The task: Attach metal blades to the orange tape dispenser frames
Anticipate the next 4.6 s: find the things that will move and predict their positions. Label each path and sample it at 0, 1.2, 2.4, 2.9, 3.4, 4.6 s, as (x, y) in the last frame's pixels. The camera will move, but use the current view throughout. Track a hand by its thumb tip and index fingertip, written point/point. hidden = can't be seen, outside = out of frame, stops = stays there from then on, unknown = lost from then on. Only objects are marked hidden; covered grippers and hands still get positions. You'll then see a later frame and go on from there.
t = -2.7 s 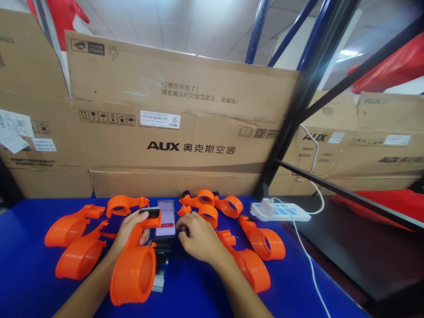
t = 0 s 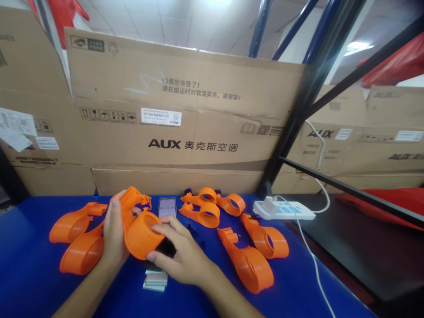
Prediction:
orange tape dispenser frame: (139, 228) (80, 222) (62, 220) stops
orange tape dispenser frame: (204, 215) (192, 213) (155, 236) hidden hidden (97, 211)
orange tape dispenser frame: (202, 196) (202, 196) (202, 196) (201, 197) (194, 203) (159, 235)
left hand: (119, 197)/(130, 191) (79, 212)/(80, 206) (159, 205)/(159, 214) unknown
right hand: (149, 258)/(149, 226) (200, 211)/(203, 204) (189, 206)/(184, 203) (204, 203)/(210, 190) (200, 201)/(204, 193) (182, 209)/(177, 202)

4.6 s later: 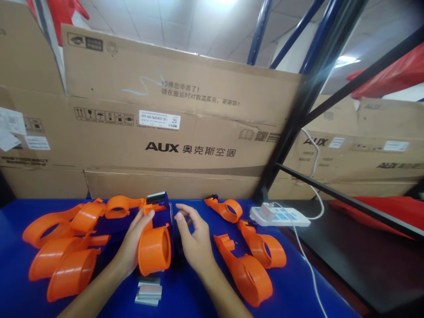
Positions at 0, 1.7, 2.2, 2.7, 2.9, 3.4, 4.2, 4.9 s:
orange tape dispenser frame: (154, 243) (146, 246) (159, 263) (158, 273) (153, 276) (143, 280) (138, 273) (148, 273)
blue plastic side cover: (172, 218) (195, 216) (194, 218) (193, 222) stops
left hand: (156, 209)/(156, 204) (143, 205)/(148, 220) (161, 216)/(160, 221) (161, 219)/(163, 224) (160, 217)/(162, 225) (160, 216)/(150, 242) (156, 213)/(158, 225) (160, 217)/(162, 223)
right hand: (178, 216)/(174, 209) (201, 215)/(200, 200) (173, 224)/(172, 202) (168, 231)/(165, 206) (167, 232)/(166, 205) (168, 232)/(164, 207) (189, 211)/(180, 214) (178, 223)/(172, 214)

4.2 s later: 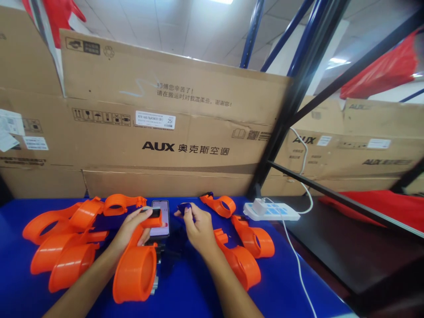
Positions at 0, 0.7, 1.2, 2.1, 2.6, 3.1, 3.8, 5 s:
orange tape dispenser frame: (136, 263) (146, 262) (143, 263) (138, 265) (137, 269) (109, 244) (144, 225) (203, 207)
small black plastic piece: (155, 213) (159, 215) (172, 228) hidden hidden hidden hidden hidden
right hand: (185, 207)/(176, 210) (174, 218)/(169, 209) (174, 228)/(172, 224) (168, 220)/(165, 213) (168, 216)/(169, 221) (159, 269)/(161, 267) (147, 259)/(156, 207) (224, 196)/(236, 192)

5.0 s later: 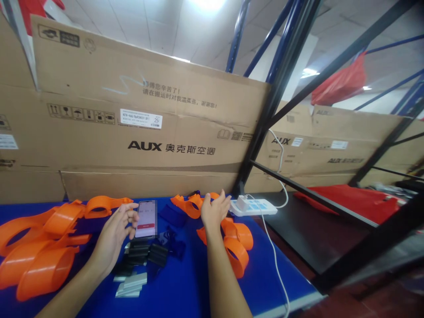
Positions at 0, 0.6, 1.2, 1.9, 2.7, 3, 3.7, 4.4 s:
orange tape dispenser frame: (215, 198) (208, 200) (187, 196) (139, 252) (138, 254) (106, 259) (123, 264) (140, 269)
blue plastic side cover: hidden hidden hidden (154, 208) (154, 207) (160, 228) (169, 214) hidden
left hand: (126, 204)/(136, 204) (126, 205)/(137, 206) (136, 210)/(142, 202) (140, 211)/(143, 211) (138, 211)/(140, 216) (118, 203)/(129, 208) unknown
right hand: (210, 194)/(221, 190) (206, 198)/(211, 193) (191, 208)/(195, 205) (151, 217)/(150, 224) (154, 216)/(148, 226) (168, 213)/(163, 204) (176, 204)/(169, 199) (153, 226)/(148, 207)

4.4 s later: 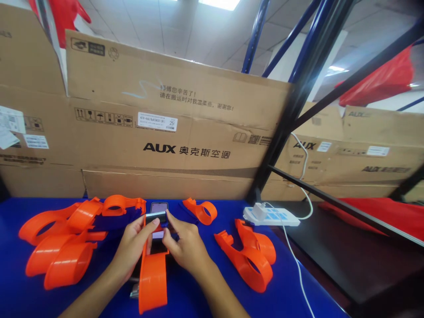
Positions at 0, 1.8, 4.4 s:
orange tape dispenser frame: (153, 272) (129, 264) hidden
left hand: (159, 218)/(157, 228) (145, 212)/(146, 224) unknown
right hand: (166, 229)/(161, 209) (184, 228)/(181, 228) (151, 260)/(153, 219)

